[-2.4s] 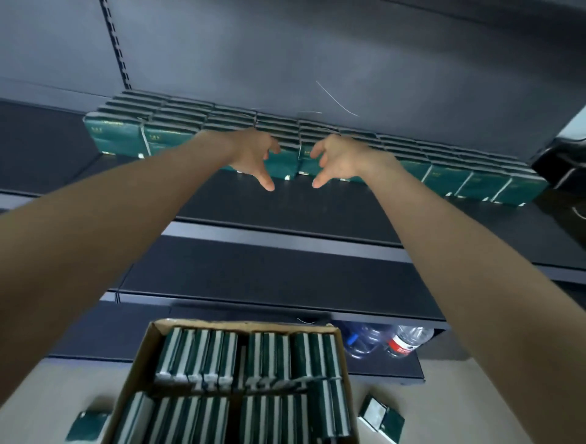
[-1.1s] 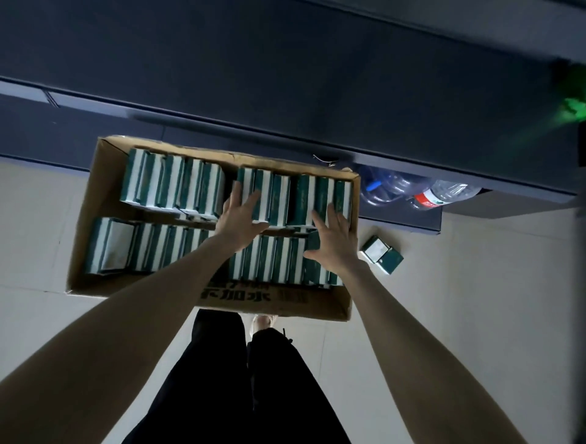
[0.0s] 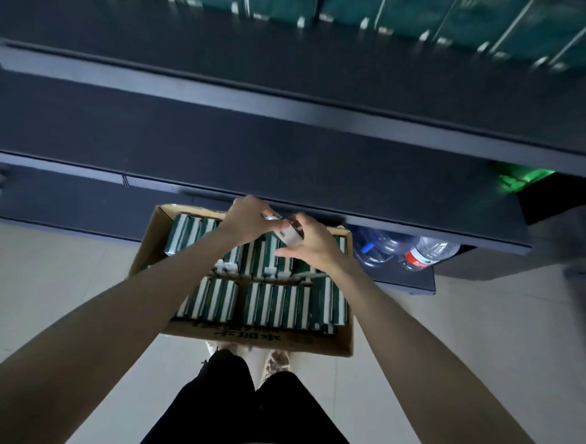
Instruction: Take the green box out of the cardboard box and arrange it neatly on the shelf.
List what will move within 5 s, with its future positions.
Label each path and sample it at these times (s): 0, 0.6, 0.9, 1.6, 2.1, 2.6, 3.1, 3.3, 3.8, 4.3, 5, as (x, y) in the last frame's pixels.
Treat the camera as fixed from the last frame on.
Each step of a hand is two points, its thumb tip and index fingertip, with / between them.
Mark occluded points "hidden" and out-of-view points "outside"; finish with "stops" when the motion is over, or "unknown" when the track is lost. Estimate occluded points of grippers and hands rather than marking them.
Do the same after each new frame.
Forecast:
green box with white edges: (287, 232) (316, 76) (350, 14) (346, 0) outside stops
green box with white edges: (339, 304) (339, 304) (339, 304) (339, 304) (339, 304) (339, 304) (339, 304) (339, 304) (339, 304) (336, 287) (318, 215)
left hand: (289, 222)/(277, 221) (291, 75)/(289, 46) (316, 13)/outside (288, 9)/outside (287, 4)/outside (308, 15)/outside (306, 217)/(312, 171) (298, 261)/(300, 224) (288, 333)/(276, 320) (279, 338)/(262, 337) (295, 226)/(297, 201)
right hand: (275, 250)/(288, 223) (333, 85)/(338, 37) (349, 7)/outside outside outside (375, 14)/outside (355, 221)/(355, 186) (341, 269)/(344, 238) (315, 308)/(327, 292) (312, 301)/(324, 292) (332, 215)/(323, 204)

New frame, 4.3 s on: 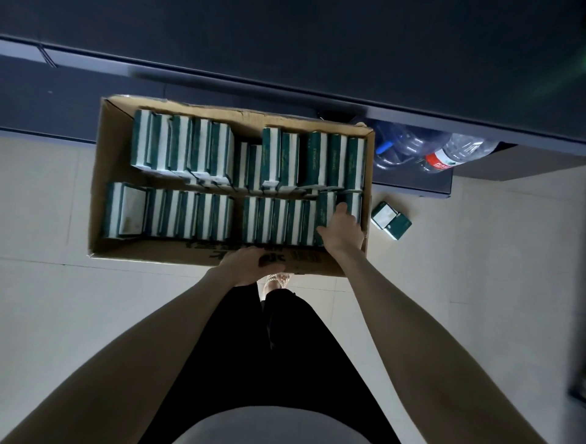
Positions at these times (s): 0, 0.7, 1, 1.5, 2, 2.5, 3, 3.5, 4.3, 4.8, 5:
green box with white edges: (350, 207) (335, 113) outside outside outside outside outside stops
green box with white edges: (221, 152) (221, 152) (221, 152) (221, 152) (221, 152) (221, 152) (221, 152) (221, 152) (232, 151) (240, 154) (269, 133)
left hand: (284, 265)/(265, 261) (304, 134)/(305, 89) outside unknown
right hand: (321, 224)/(336, 212) (364, 115)/(350, 95) outside unknown

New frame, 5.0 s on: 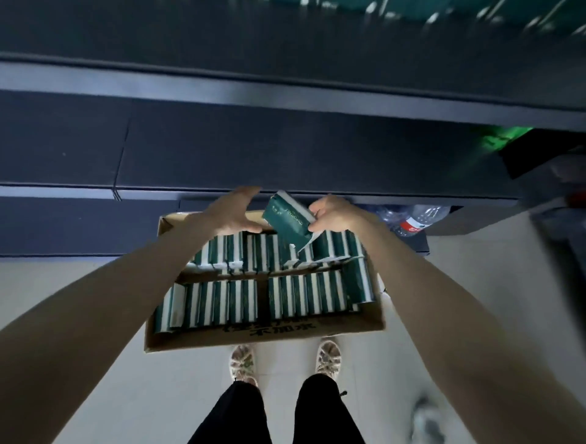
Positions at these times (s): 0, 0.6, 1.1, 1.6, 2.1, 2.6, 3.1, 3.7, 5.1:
green box with white edges: (291, 221) (495, 104) (523, 10) outside outside outside stops
green box with white edges: (289, 255) (289, 255) (289, 255) (289, 255) (289, 255) (289, 255) (289, 255) (289, 255) (351, 169)
left hand: (262, 231)/(259, 186) (503, 115)/(482, 70) (494, 17)/outside outside outside outside (380, 183)/(356, 116) (243, 244)/(238, 208) (325, 183)/(330, 126)
right hand: (311, 230)/(307, 224) (563, 107)/(539, 66) (559, 4)/outside outside outside outside (436, 158)/(418, 113) (294, 238)/(292, 219) (383, 174)/(372, 152)

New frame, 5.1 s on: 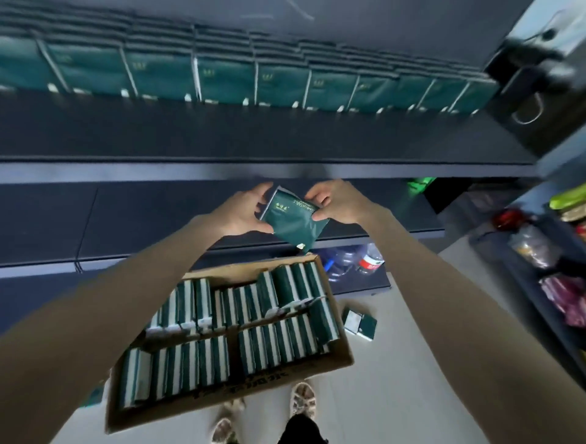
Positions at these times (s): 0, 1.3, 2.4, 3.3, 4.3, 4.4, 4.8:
green box with white edges: (294, 219) (410, 95) (417, 95) stops
green box with white edges: (203, 302) (203, 302) (203, 302) (203, 302) (209, 293) (209, 292) (230, 278)
left hand: (273, 232)/(273, 188) (386, 99)/(392, 51) (395, 78)/(384, 38) (193, 248)/(187, 204) (178, 324)/(178, 291) (178, 325)/(177, 292) (201, 295)/(198, 255)
right hand: (317, 221)/(307, 204) (420, 93)/(416, 71) (434, 71)/(421, 41) (250, 232)/(240, 203) (197, 307)/(213, 297) (201, 308)/(211, 303) (244, 285)/(241, 279)

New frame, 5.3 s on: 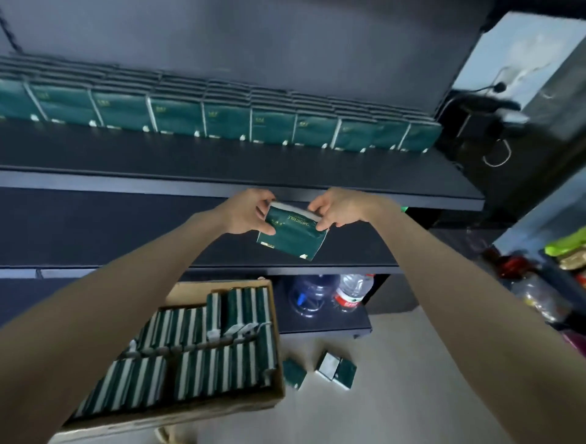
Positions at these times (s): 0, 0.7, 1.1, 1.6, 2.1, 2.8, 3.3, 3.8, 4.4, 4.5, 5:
green box with white edges: (293, 231) (400, 151) (398, 137) (389, 138) (390, 138) stops
green box with white edges: (136, 316) (136, 316) (136, 316) (136, 316) (136, 316) (136, 316) (136, 316) (136, 316) (139, 311) (139, 313) (143, 305)
left hand: (270, 236)/(272, 213) (366, 153)/(365, 119) (367, 139)/(372, 101) (361, 143)/(368, 104) (363, 141)/(370, 100) (293, 120)/(291, 84) (154, 209)/(153, 170) (67, 302)/(79, 273) (83, 335)/(85, 306) (83, 335)/(85, 308) (87, 324)/(94, 295)
right hand: (316, 229)/(305, 212) (407, 150)/(403, 130) (403, 136)/(401, 116) (392, 140)/(394, 108) (393, 141)/(389, 105) (337, 120)/(328, 94) (206, 189)/(198, 161) (125, 283)/(130, 265) (120, 323)/(145, 311) (119, 325)/(141, 318) (142, 313)/(148, 310)

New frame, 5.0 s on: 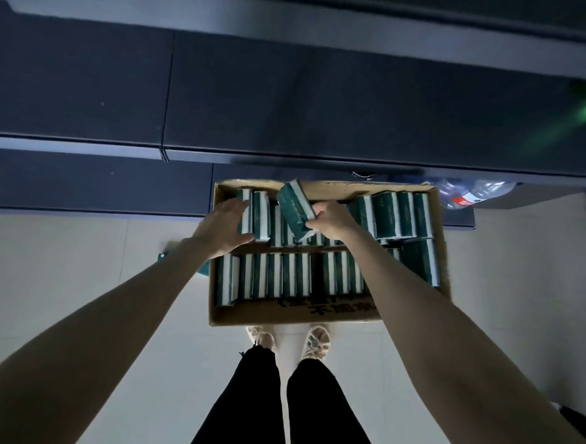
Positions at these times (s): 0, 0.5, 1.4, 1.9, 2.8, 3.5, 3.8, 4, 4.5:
green box with white edges: (297, 211) (521, 184) outside outside outside outside outside outside hidden
left hand: (254, 233)/(247, 197) (521, 217)/(551, 131) outside outside outside outside unknown
right hand: (308, 226)/(308, 220) outside outside outside outside outside unknown

